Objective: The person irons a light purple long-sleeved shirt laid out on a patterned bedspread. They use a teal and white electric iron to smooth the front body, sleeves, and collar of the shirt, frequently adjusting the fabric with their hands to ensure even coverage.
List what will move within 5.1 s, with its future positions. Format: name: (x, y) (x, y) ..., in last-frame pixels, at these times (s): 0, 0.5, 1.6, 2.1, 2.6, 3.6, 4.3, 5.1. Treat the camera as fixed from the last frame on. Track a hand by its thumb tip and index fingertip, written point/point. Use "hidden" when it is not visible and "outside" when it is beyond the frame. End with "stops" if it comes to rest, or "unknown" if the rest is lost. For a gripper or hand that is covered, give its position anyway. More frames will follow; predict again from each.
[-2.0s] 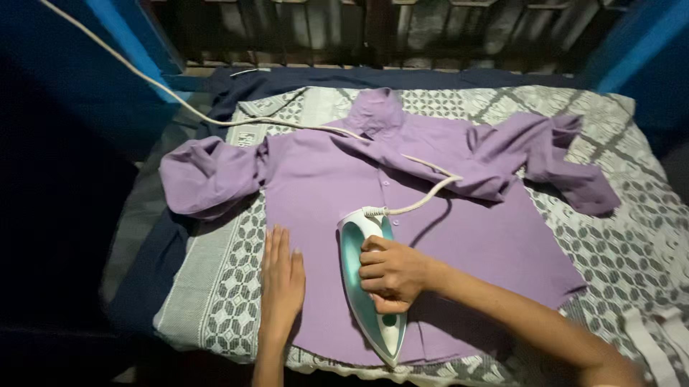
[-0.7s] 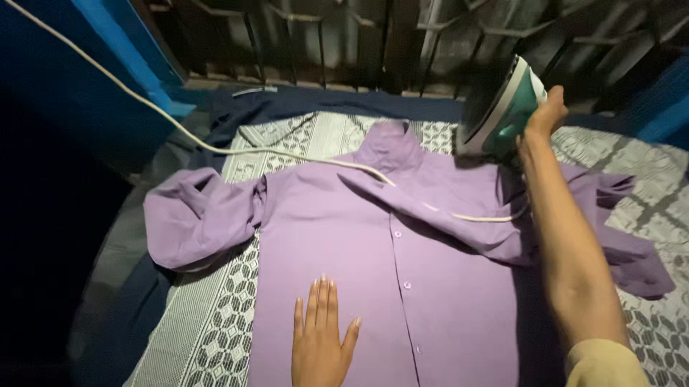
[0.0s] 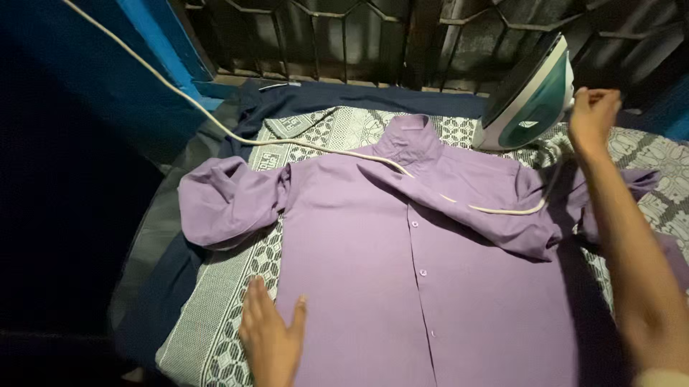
teal and white electric iron: (527, 102) (527, 102) (527, 102) (527, 102) (527, 102) (527, 102) (525, 87) (469, 149)
light purple long-sleeved shirt: (420, 253) (406, 256) (389, 272) (400, 269) (394, 255) (405, 259) stops
left hand: (302, 298)/(254, 277) (281, 332)/(275, 313) (261, 260)/(246, 255) (259, 189)/(264, 190) (264, 142)/(264, 144) (454, 301)/(438, 254) (460, 298)/(443, 250) (395, 327)/(380, 280)
right hand: (591, 83)/(592, 95) (573, 341)/(603, 334) (552, 282)/(572, 287) (567, 215)/(556, 217) (535, 171)/(542, 174) (533, 352)/(569, 307) (545, 105)/(563, 77) (515, 143)/(483, 127)

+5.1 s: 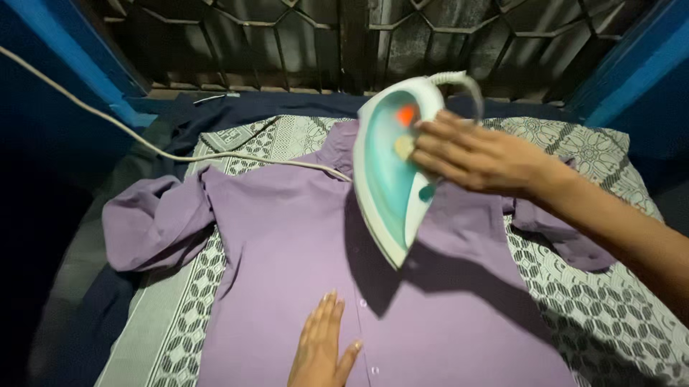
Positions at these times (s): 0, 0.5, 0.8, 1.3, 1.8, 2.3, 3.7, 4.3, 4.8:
teal and white electric iron: (398, 167) (403, 279) (405, 274) (401, 272) (401, 269) (413, 276) (471, 273) (484, 288) (506, 326)
left hand: (357, 343)/(339, 297) (328, 342)/(323, 309) (336, 343)/(328, 309) (334, 347)/(326, 309) (333, 346)/(325, 308) (334, 343)/(325, 308) (395, 305)/(378, 272) stops
right hand: (442, 157)/(410, 145) (435, 281)/(403, 273) (445, 299)/(402, 274) (396, 259)/(419, 221) (399, 233)/(420, 212) (412, 239)/(434, 226) (474, 236)/(497, 220) (492, 250)/(513, 235) (514, 287)/(540, 270)

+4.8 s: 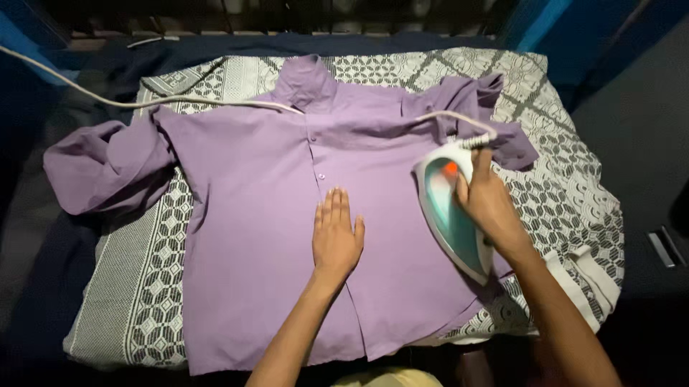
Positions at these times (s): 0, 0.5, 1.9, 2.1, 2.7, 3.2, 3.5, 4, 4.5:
teal and white electric iron: (455, 209) (472, 213) (438, 205) (430, 237) (414, 265) (390, 288) (388, 289) (370, 226) (383, 275)
left hand: (360, 217)/(341, 191) (354, 217)/(340, 191) (392, 325)/(358, 251) (388, 332)/(355, 255) (335, 288)/(317, 250) (299, 266)/(284, 237) (298, 267)/(284, 238) stops
right hand: (459, 173)/(480, 154) (479, 178)/(499, 162) (439, 170)/(459, 151) (432, 204)/(453, 185) (417, 231)/(437, 213) (391, 259)/(414, 245) (391, 256)/(413, 240) (370, 189)/(390, 170) (388, 247)/(406, 224)

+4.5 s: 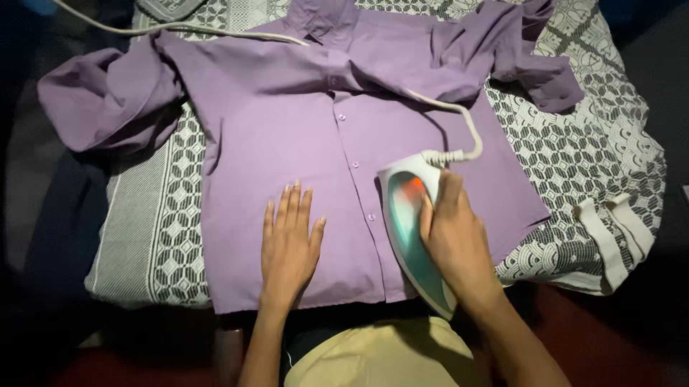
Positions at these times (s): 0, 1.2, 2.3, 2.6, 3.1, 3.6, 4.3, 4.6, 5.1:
teal and white electric iron: (418, 230) (440, 179) (502, 161) (496, 167) (505, 104) outside outside stops
light purple long-sleeved shirt: (351, 147) (351, 147) (351, 147) (351, 147) (351, 147) (351, 147) (361, 142) (351, 148) (361, 129)
left hand: (322, 222)/(305, 190) (323, 224)/(308, 192) (410, 204)/(397, 171) (413, 204)/(400, 171) (346, 207)/(328, 179) (249, 206)/(208, 187) (247, 158)/(238, 158) (223, 134)/(231, 136) (211, 102)/(215, 97)
right hand: (424, 201)/(446, 177) (446, 150)/(468, 126) (519, 127)/(526, 108) (551, 171)/(495, 160) (550, 81)/(525, 62) outside outside (477, 130)/(507, 124) (500, 84)/(498, 90)

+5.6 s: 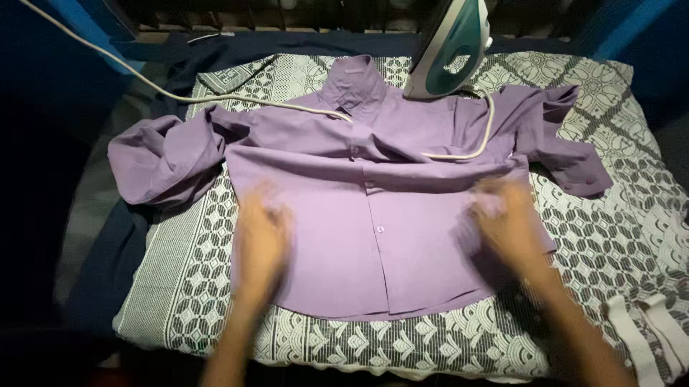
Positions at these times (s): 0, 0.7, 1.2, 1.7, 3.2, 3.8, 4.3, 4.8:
teal and white electric iron: (449, 52) (449, 52) (454, 39) (373, 60) (346, 278) (300, 280) (349, 254) (457, 232)
left hand: (281, 220)/(269, 199) (390, 307)/(378, 254) (395, 306)/(381, 255) (261, 290)/(240, 273) (237, 285)/(232, 282) (220, 277)/(231, 270) (192, 281)/(197, 271) (390, 329)/(388, 304)
right hand: (472, 209)/(484, 189) (440, 204)/(448, 174) (477, 45)/(483, 28) (419, 69)/(391, 49) (389, 286)/(358, 285) (321, 291)/(295, 293) (391, 262)/(349, 268) (498, 246)/(463, 249)

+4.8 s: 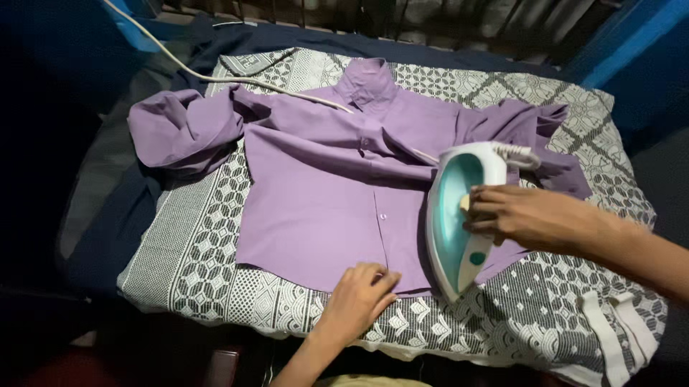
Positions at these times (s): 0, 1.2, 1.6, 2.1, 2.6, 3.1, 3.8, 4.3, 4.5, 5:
teal and white electric iron: (465, 215) (438, 245) (445, 237) (493, 227) (508, 227) (490, 234) (502, 30) (497, 39) (487, 34) (486, 34)
left hand: (394, 299)/(395, 277) (375, 251)/(376, 233) (400, 262)/(396, 230) (400, 263)/(394, 231) (403, 263)/(395, 230) (401, 261)/(393, 228) (395, 259)/(385, 223) (398, 275)/(390, 239) (399, 272)/(390, 232) (284, 220)/(247, 189)
right hand: (501, 231)/(467, 233) (466, 258)/(441, 253) (477, 251)/(447, 248) (530, 243)/(501, 240) (554, 243)/(519, 239) (546, 245)/(495, 240) (538, 38)/(534, 7) (516, 56)/(515, 50) (506, 50)/(512, 42) (517, 105)/(522, 91)

